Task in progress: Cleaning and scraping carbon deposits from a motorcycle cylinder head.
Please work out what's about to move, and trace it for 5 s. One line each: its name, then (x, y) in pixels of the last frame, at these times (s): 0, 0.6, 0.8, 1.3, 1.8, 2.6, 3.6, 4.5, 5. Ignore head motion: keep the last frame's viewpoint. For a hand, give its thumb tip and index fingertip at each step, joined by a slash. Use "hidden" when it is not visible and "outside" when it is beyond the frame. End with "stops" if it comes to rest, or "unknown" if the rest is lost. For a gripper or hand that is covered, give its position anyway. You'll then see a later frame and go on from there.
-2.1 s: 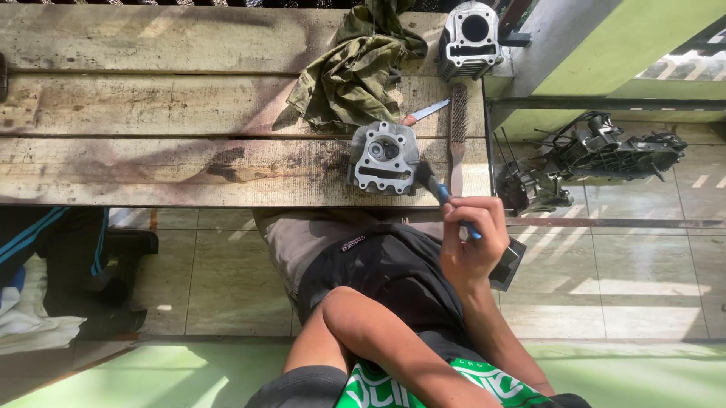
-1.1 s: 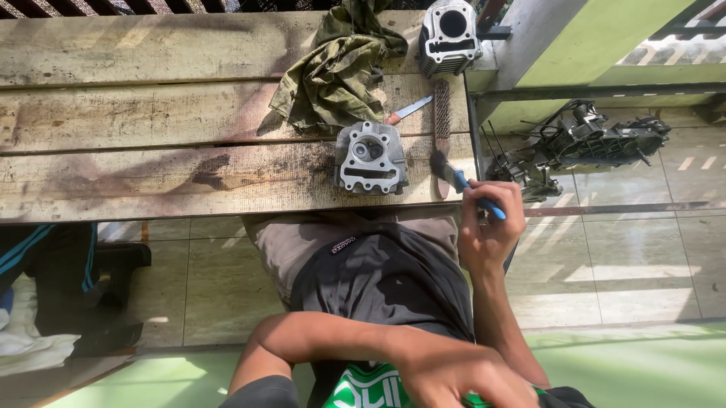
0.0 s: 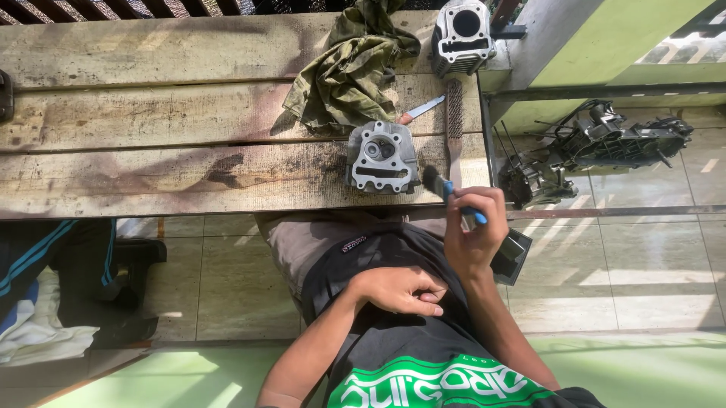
blue-handled paintbrush: (450, 193) (426, 199) (470, 193) (406, 211) (460, 187) (430, 192) (399, 208) (428, 195) (433, 191)
right hand: (452, 191)/(453, 204) (443, 192)/(456, 198) (482, 187)/(490, 198) (419, 206)/(429, 214) (475, 179)/(483, 189) (446, 194)/(452, 203) (400, 226)/(394, 237) (426, 206)/(422, 216) (450, 194)/(458, 202)

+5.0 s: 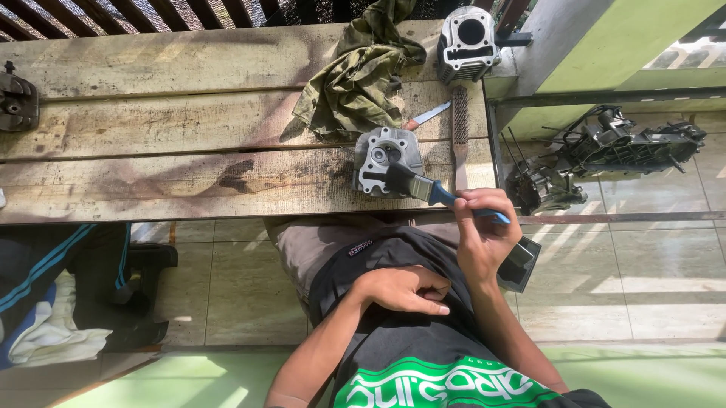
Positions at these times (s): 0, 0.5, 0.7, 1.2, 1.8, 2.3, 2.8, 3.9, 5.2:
blue-handled paintbrush: (440, 195) (472, 186) (433, 191) (422, 188) (417, 113) (422, 91) (425, 110) (357, 176) (399, 140)
right hand: (457, 197)/(465, 206) (477, 187)/(474, 201) (438, 209)/(425, 215) (431, 178)/(435, 160) (417, 87)/(418, 65) (427, 80)/(432, 69) (426, 92)/(432, 81) (355, 175)/(347, 174) (403, 121)/(404, 120)

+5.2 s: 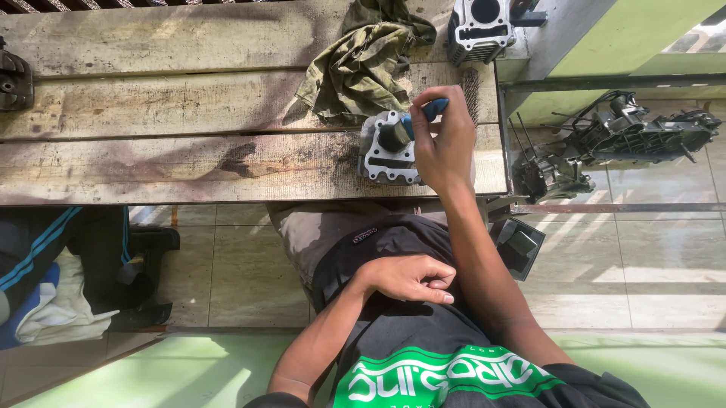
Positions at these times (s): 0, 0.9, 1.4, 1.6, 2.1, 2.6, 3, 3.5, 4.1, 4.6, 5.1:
blue-handled paintbrush: (411, 122) (407, 141) (410, 132) (404, 150) (403, 136) (410, 133) (414, 124) (412, 124) (419, 124) (402, 146) (408, 142)
right hand: (416, 102)/(417, 101) (416, 114)/(421, 108) (406, 122)/(406, 116) (414, 119)/(415, 114) (399, 128)/(399, 125) (408, 121)/(406, 120) (423, 109)/(428, 111) (420, 116)/(419, 118) (425, 115)/(427, 115) (427, 117)/(434, 114) (401, 132)/(400, 130)

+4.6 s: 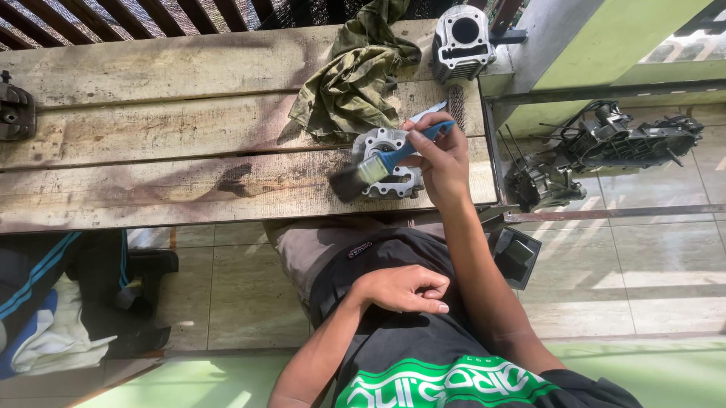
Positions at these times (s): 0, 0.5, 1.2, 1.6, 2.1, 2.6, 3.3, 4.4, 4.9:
blue-handled paintbrush: (389, 160) (394, 156) (395, 153) (382, 148) (410, 153) (410, 149) (415, 125) (339, 168) (335, 183)
left hand: (444, 311)/(421, 298) (444, 310)/(422, 298) (442, 310)/(420, 298) (441, 310)/(419, 298) (441, 309)/(419, 297) (442, 309)/(419, 296) (441, 309)/(417, 296) (436, 320)/(417, 306) (432, 326)/(420, 312)
right hand: (412, 132)/(418, 129) (388, 147)/(387, 145) (400, 140)/(405, 140) (393, 142)/(412, 132) (419, 140)/(433, 129) (413, 144)/(422, 141) (417, 131)/(415, 137) (336, 200)/(332, 211) (325, 215)/(321, 219)

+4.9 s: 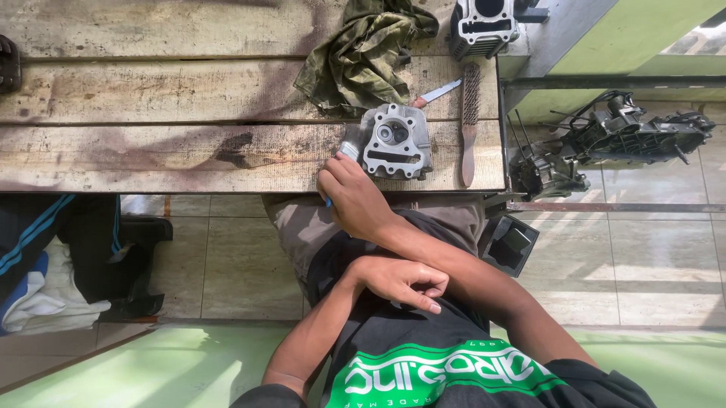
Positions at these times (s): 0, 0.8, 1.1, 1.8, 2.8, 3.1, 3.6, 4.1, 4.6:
blue-handled paintbrush: (344, 160) (339, 182) (331, 211) (345, 186) (370, 75) (395, 62) (462, 75) (349, 190) (457, 178)
right hand: (332, 193)/(328, 196) (331, 205)/(332, 216) (329, 217)/(329, 222) (343, 196)/(340, 192) (365, 55)/(372, 32) (392, 38)/(403, 21) (467, 57)/(479, 50) (354, 203)/(353, 210) (467, 169)/(477, 176)

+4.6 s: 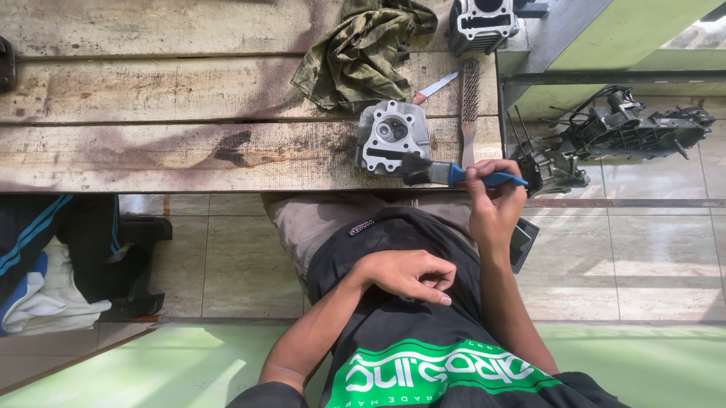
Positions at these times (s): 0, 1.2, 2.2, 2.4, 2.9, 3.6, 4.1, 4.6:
blue-handled paintbrush: (457, 175) (449, 177) (494, 141) (503, 183) stops
wooden wire brush: (468, 120) (468, 120) (468, 120) (469, 121) (484, 119) (444, 165) (397, 116) (458, 173)
right hand: (467, 166)/(477, 173) (460, 181)/(469, 185) (459, 163)/(467, 148) (454, 162)/(463, 138) (494, 165)/(490, 151) (471, 210)/(468, 185) (424, 161)/(416, 133) (492, 224)/(486, 190)

